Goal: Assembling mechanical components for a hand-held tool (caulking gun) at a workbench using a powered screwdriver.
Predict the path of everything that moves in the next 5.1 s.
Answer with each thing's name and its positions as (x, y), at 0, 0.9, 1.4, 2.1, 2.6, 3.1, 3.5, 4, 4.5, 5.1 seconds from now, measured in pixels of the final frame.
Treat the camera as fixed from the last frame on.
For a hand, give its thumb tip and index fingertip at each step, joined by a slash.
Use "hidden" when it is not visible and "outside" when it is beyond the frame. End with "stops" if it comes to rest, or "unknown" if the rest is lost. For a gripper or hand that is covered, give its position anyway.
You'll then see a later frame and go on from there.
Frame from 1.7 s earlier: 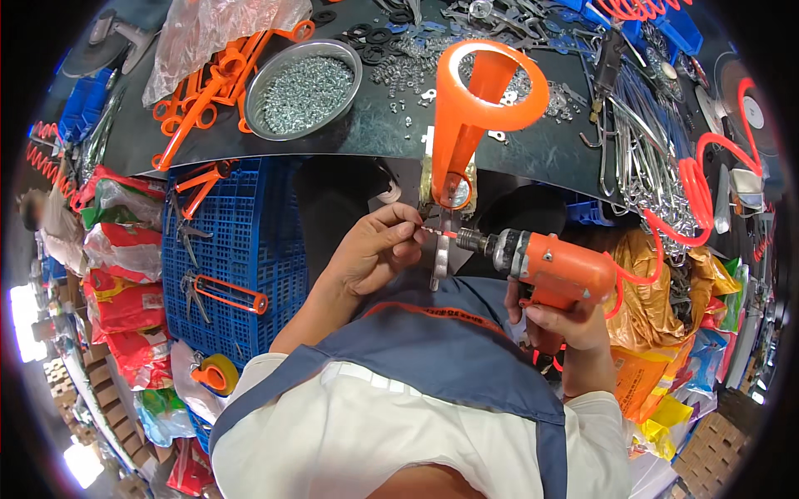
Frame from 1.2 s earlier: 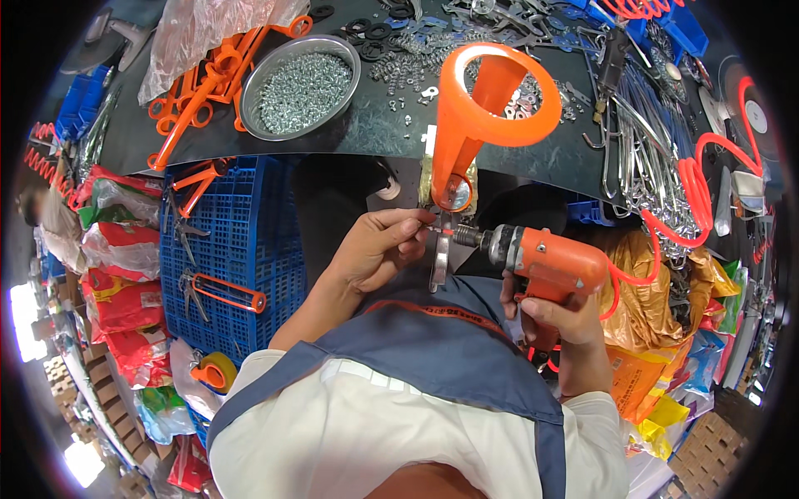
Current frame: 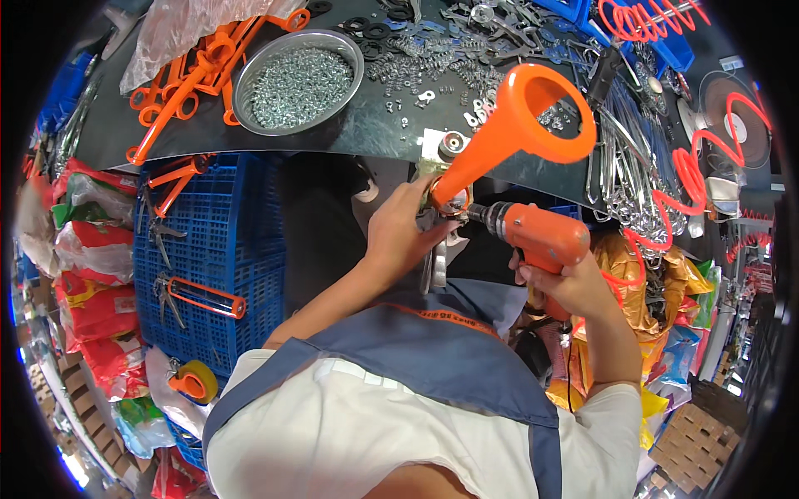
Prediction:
orange caulking gun: (464, 175) (451, 160) (286, 162) (454, 162) (460, 149) (434, 149) (435, 160) (429, 158) (423, 156) (441, 138)
orange pistol-grip air screwdriver: (539, 233) (567, 171) (575, 177) stops
black straight air driver: (603, 75) (603, 75) (603, 75) (603, 75) (603, 75) (603, 75) (603, 75) (628, 94) (617, 88) (602, 87)
left hand: (450, 225)/(435, 176) (335, 78)/(315, 42) (248, 197)/(416, 164) (454, 191)/(475, 159) (452, 177)/(469, 153) (432, 193)/(451, 144) (445, 177)/(463, 152) (428, 175)/(454, 153) (421, 174)/(452, 153) (434, 161)/(462, 147)
right hand: (526, 273)/(521, 229) (581, 189)/(580, 170) (450, 248)/(457, 229) (447, 146)/(451, 126) (500, 141)/(515, 125) (488, 151)/(492, 124) (622, 87)/(641, 94) (607, 83)/(616, 78) (593, 79)/(606, 72) (577, 78)/(593, 73)

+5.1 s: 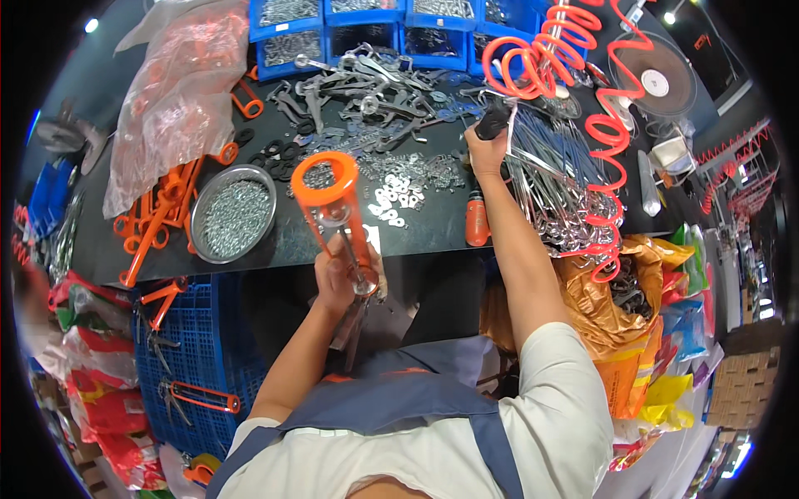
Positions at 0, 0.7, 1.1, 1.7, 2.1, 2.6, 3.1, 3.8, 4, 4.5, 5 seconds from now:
orange caulking gun: (347, 237) (362, 237) (363, 232) (262, 273) (225, 287) (245, 218) (237, 216) (213, 304) (213, 298) (200, 328) (236, 386)
black straight air driver: (492, 125) (340, 61) (379, 47) (358, 177) stops
pair of orange caulking guns: (161, 307) (161, 307) (161, 307) (161, 307) (161, 307) (161, 308) (165, 391) (194, 444) stops
orange caulking gun: (200, 397) (200, 397) (200, 397) (200, 397) (200, 397) (200, 397) (200, 397) (213, 392) (202, 403) (200, 426) (190, 418)
left hand: (329, 263)/(363, 240) (374, 249)/(368, 252) (377, 252)/(374, 240) (239, 248)/(262, 239) (219, 279)/(238, 250) (178, 303)/(171, 284) (176, 394)/(171, 384) (198, 386)/(195, 397) (184, 404)/(185, 404) (178, 420)/(171, 423) (240, 412)/(240, 397)
right hand: (468, 129)/(482, 115) (280, 133)/(287, 105) (308, 100)/(315, 76) (395, 254)/(413, 195) (308, 317)/(296, 300) (324, 294)/(328, 260) (320, 280)/(318, 251) (292, 342)/(286, 309) (297, 336)/(289, 302) (290, 348)/(277, 322) (264, 333)/(207, 304)

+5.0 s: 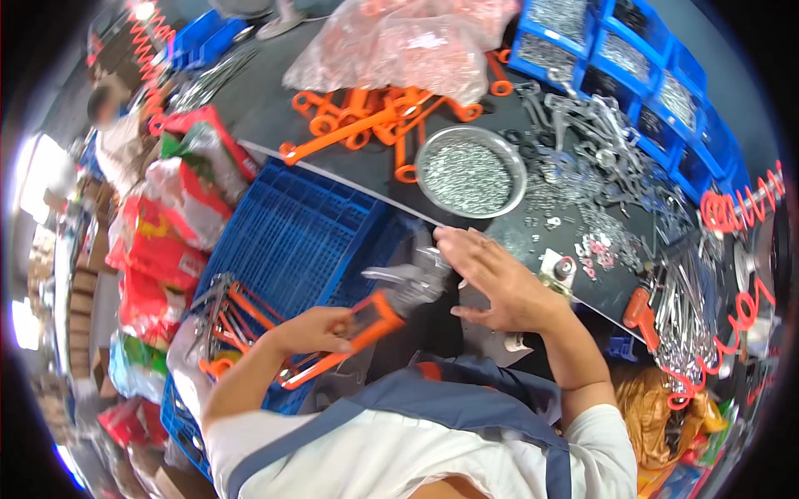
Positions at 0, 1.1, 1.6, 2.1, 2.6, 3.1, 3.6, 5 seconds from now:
orange caulking gun: (365, 324) (310, 214) stops
grey metal trigger handle: hidden hidden (470, 306) (514, 291) (523, 272) (480, 283) (473, 297) (507, 309)
small metal drive plate: hidden hidden hidden (567, 266) (536, 285) hidden hidden hidden
flat metal release lever: hidden hidden hidden hidden hidden (597, 193) (588, 175) hidden
left hand: (349, 351)/(352, 334) (336, 260)/(337, 254) (497, 306)/(495, 262) (506, 277)/(514, 254) (526, 295)/(525, 278) (481, 271)/(480, 265) (473, 281)/(473, 273) (519, 308)/(517, 267)
right hand: (462, 301)/(441, 244) (652, 184)/(654, 186) (583, 283)/(584, 279) (572, 266)/(571, 256) (537, 295)/(538, 287) (592, 194)/(592, 186) (584, 197)/(585, 194) (545, 322)/(552, 302)

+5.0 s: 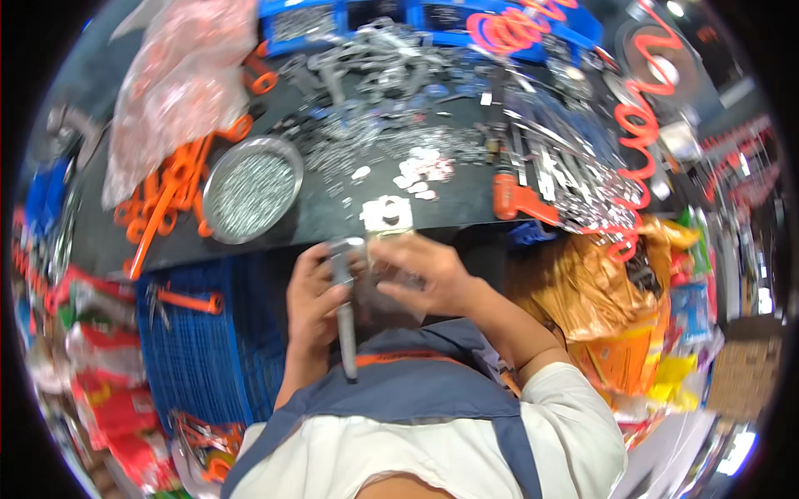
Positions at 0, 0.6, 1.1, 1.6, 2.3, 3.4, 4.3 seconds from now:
grey metal trigger handle: (343, 293) (342, 299) (337, 272) (308, 261) (335, 249) (349, 278) (367, 317)
steel plunger rod: hidden (574, 153) (542, 246) (383, 262) (388, 261) (405, 302) (410, 325)
left hand: (348, 289)/(337, 246) (341, 295)/(337, 261) (345, 267)/(324, 234) (332, 265)/(304, 235) (373, 285)/(383, 244) (370, 264)/(377, 256) (388, 315)/(392, 310)
right hand: (388, 283)/(380, 263) (591, 164)/(598, 165) (536, 225)/(530, 222) (406, 280)/(393, 256) (373, 260)/(376, 247) (434, 208)/(437, 198) (414, 287)/(403, 274)

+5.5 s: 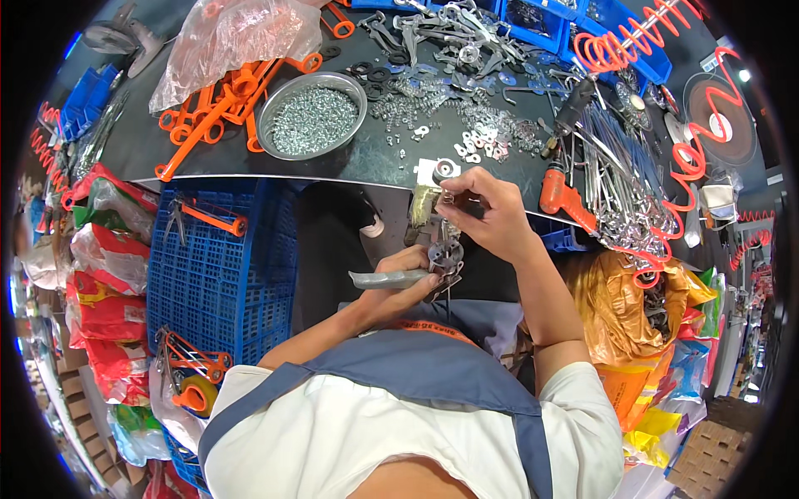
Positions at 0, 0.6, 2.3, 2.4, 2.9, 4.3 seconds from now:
grey metal trigger handle: (412, 274) (418, 279) (440, 267) (434, 257) (431, 260) (439, 238)
black plastic ring: hidden hidden hidden hidden (387, 83) (436, 214)
small steel spring: (446, 210) (454, 243) hidden hidden hidden hidden
left hand: (436, 281)/(439, 271) (447, 287)/(446, 283) (452, 255)/(460, 228) (455, 252)/(459, 223) (450, 257)/(451, 230) (436, 231)/(431, 204)
right hand: (443, 209)/(448, 190) (453, 231)/(456, 225) (479, 216)/(481, 212) (479, 165)/(479, 161) (391, 86)/(392, 86) (449, 206)/(455, 207)

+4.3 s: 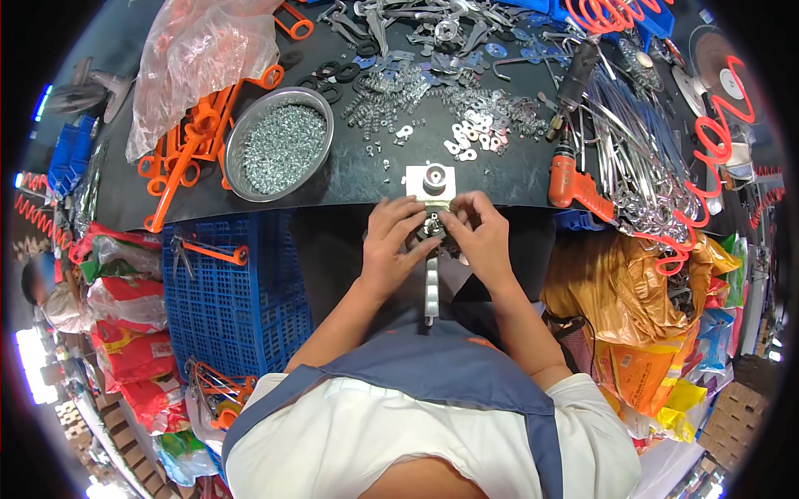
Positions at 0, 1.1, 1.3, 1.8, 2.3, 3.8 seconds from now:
orange barrel frame: (176, 178) (176, 178) (176, 178) (176, 178) (179, 182) (453, 179)
left hand: (434, 244)/(424, 216) (440, 259)/(426, 240) (440, 252)/(424, 240) (394, 242)/(379, 215) (189, 183)/(174, 168) (434, 253)/(434, 203)
right hand: (445, 213)/(453, 212) (441, 215)/(455, 219) (443, 214)/(455, 214) (479, 54)/(485, 47) (494, 66)/(504, 58) (483, 222)/(477, 232)

